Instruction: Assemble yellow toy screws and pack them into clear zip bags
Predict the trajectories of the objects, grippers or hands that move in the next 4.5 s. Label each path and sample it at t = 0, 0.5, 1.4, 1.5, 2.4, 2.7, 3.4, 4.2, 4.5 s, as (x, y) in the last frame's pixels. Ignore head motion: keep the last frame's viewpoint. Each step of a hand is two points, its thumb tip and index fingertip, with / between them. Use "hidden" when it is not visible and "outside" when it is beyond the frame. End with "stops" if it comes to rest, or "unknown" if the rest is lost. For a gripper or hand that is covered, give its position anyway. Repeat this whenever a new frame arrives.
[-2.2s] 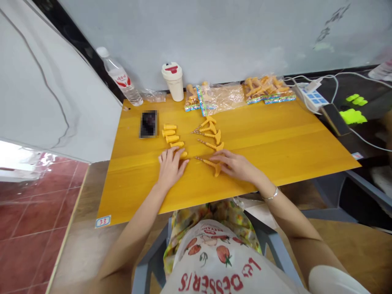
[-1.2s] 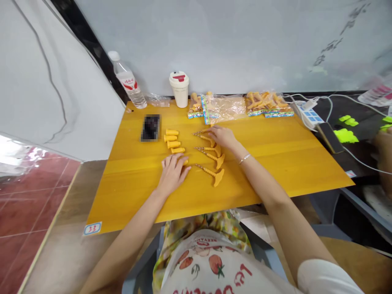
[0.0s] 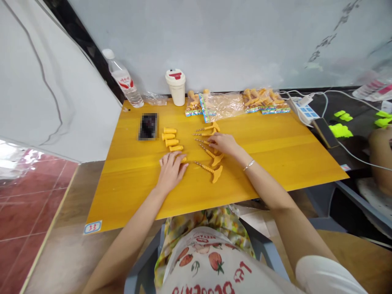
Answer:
yellow T-handle screw: (211, 171) (211, 171) (211, 171) (211, 171) (211, 170) (211, 171) (214, 173) (209, 187) (208, 194)
yellow plastic screw sleeve: (183, 160) (183, 162) (181, 162) (181, 162) (181, 162) (181, 163) (183, 168) (187, 188) (185, 192)
left hand: (186, 164)/(185, 156) (186, 164)/(185, 155) (182, 162)/(179, 153) (181, 162)/(179, 153) (183, 163)/(179, 153) (184, 166)/(182, 160) (189, 171)/(187, 165) (198, 190)/(197, 186) (196, 193)/(195, 190)
right hand: (210, 144)/(209, 142) (207, 155)/(206, 151) (216, 162)/(212, 159) (216, 161)/(213, 159) (214, 176)/(217, 164) (215, 176)/(217, 171) (218, 177)/(218, 174) (209, 188)/(208, 185) (214, 196)/(203, 181)

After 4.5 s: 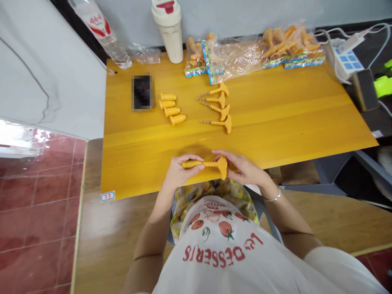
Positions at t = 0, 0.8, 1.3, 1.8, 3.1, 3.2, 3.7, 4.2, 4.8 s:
yellow T-handle screw: (217, 166) (214, 153) (216, 154) (214, 149) (210, 145) stops
yellow T-handle screw: (222, 123) (222, 123) (222, 123) (222, 123) (222, 123) (222, 123) (222, 123) (222, 123) (217, 116)
yellow plastic screw sleeve: (191, 164) (193, 157) (194, 157) (195, 152) (194, 149) stops
left hand: (203, 165)/(202, 163) (204, 158)/(202, 155) (205, 158)/(203, 154) (202, 155)/(200, 148) (200, 151)/(200, 144) (200, 151)/(200, 143) (200, 151)/(200, 142) (196, 146)/(195, 136) (183, 122)/(183, 115)
right hand: (223, 168)/(211, 153) (226, 147)/(216, 149) (218, 155)/(213, 148) (224, 151)/(215, 145) (219, 153)/(216, 149) (219, 153)/(216, 149) (219, 152)/(216, 149) (226, 138)/(222, 136) (214, 116)/(217, 111)

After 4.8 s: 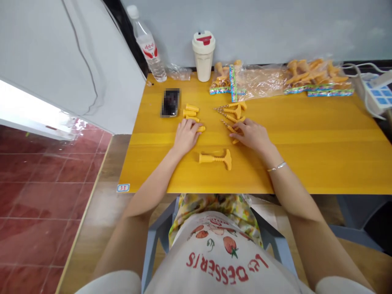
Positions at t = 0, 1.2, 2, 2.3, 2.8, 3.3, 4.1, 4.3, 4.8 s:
yellow T-handle screw: (234, 132) (226, 138) (227, 138) (227, 140) (225, 137) (223, 138) (226, 148) stops
yellow T-handle screw: (236, 121) (236, 121) (236, 121) (236, 121) (236, 121) (236, 121) (232, 123) (233, 125) (246, 126)
yellow plastic screw sleeve: (200, 129) (210, 137) (206, 138) (206, 140) (207, 141) (206, 139) (211, 151) stops
yellow plastic screw sleeve: (193, 119) (193, 119) (193, 119) (193, 119) (193, 119) (193, 119) (193, 121) (194, 125) (206, 127)
left hand: (201, 133)/(202, 127) (218, 141)/(217, 135) (216, 140)/(216, 136) (216, 142)/(216, 138) (215, 142)/(216, 137) (216, 141)/(214, 137) (201, 126)/(199, 117) (197, 128)/(196, 120) (212, 118)/(208, 123)
right hand: (231, 132)/(235, 128) (225, 138)/(220, 135) (236, 133)/(225, 127) (229, 137)/(225, 134) (229, 132)/(230, 150) (236, 124)/(233, 145) (232, 132)/(231, 126) (233, 131)/(232, 128) (265, 112)/(254, 122)

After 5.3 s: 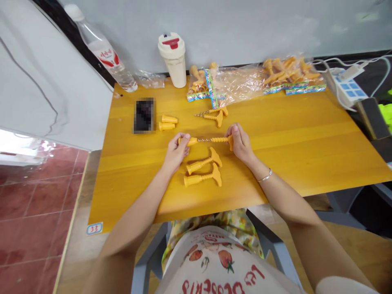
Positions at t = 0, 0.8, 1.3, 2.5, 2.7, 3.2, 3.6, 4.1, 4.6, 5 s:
yellow T-handle screw: (224, 140) (216, 147) (212, 144) (208, 144) (208, 144) (207, 145) (210, 147) stops
yellow T-handle screw: (215, 118) (215, 118) (215, 118) (216, 118) (213, 117) (216, 125) (218, 126) (224, 123) (224, 125) (217, 132)
yellow plastic screw sleeve: (188, 141) (197, 148) (194, 147) (193, 156) stops
yellow plastic screw sleeve: (167, 126) (167, 126) (167, 126) (167, 126) (168, 126) (173, 129) (184, 121) (187, 126) (195, 127) (199, 134)
left hand: (191, 134)/(186, 140) (207, 152)/(204, 145) (202, 149)/(201, 145) (192, 139)/(188, 132) (171, 128)/(167, 118) (177, 133)/(175, 127) (184, 118)/(182, 122) (189, 120)/(185, 123) (197, 124)/(194, 127) (206, 138)/(203, 131)
right hand: (236, 126)/(228, 135) (219, 132)/(213, 140) (212, 147)/(209, 147) (220, 123)/(216, 115) (213, 128)/(210, 116) (205, 142)/(205, 141) (216, 134)/(214, 122) (221, 124)/(223, 128) (227, 117)/(229, 125) (222, 116)/(220, 129)

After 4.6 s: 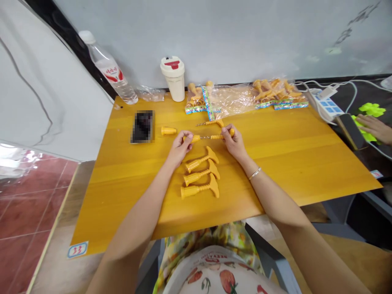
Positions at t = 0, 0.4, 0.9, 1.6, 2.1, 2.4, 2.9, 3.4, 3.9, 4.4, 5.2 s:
yellow T-handle screw: (220, 136) (214, 143) (209, 137) (208, 138) (210, 144) (207, 138) (208, 141) (209, 140) (211, 141) (212, 144) (211, 147)
yellow T-handle screw: (216, 122) (216, 122) (216, 122) (216, 122) (216, 122) (216, 122) (216, 122) (216, 122) (216, 122) (217, 122) (216, 131)
yellow plastic screw sleeve: (192, 138) (196, 144) (190, 142) (189, 142) (193, 146) (188, 142) (191, 145) (189, 140) (194, 141) (198, 148) (198, 151)
yellow plastic screw sleeve: (169, 131) (169, 131) (169, 131) (169, 131) (169, 131) (169, 131) (169, 131) (169, 131) (169, 131) (169, 131) (182, 134)
left hand: (195, 135)/(192, 138) (203, 149)/(201, 142) (199, 143)/(197, 140) (199, 143)/(198, 139) (204, 147)/(203, 143) (198, 143)/(197, 139) (200, 144)/(198, 140) (193, 135)/(189, 139) (199, 143)/(197, 137) (198, 151)/(205, 146) (180, 139)/(183, 131)
right hand: (223, 129)/(225, 136) (218, 127)/(217, 140) (214, 135)/(209, 131) (210, 141)/(208, 132) (215, 132)/(217, 148) (214, 138)/(211, 129) (213, 135)/(221, 145) (209, 143)/(213, 140) (220, 142)/(216, 141) (223, 133)/(216, 126) (222, 139)/(216, 138)

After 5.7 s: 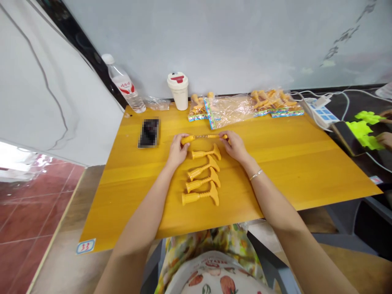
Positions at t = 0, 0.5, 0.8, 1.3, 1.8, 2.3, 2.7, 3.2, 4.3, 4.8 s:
yellow T-handle screw: (219, 136) (215, 142) (212, 143) (210, 143) (209, 142) (212, 147) (211, 144) stops
yellow plastic screw sleeve: (187, 140) (194, 143) (195, 144) (192, 146) (190, 147) (194, 149) stops
left hand: (187, 144)/(188, 137) (197, 146)/(197, 141) (199, 147)/(197, 142) (199, 148)/(198, 144) (197, 146)/(197, 143) (200, 149)/(201, 145) stops
right hand: (221, 139)/(218, 139) (215, 139)/(214, 134) (216, 138)/(211, 139) (211, 141)/(209, 154) (217, 141)/(210, 135) (217, 136)/(219, 153) (210, 147)/(210, 147) (216, 137)/(210, 143) (210, 145)/(211, 147) (210, 146)/(216, 150)

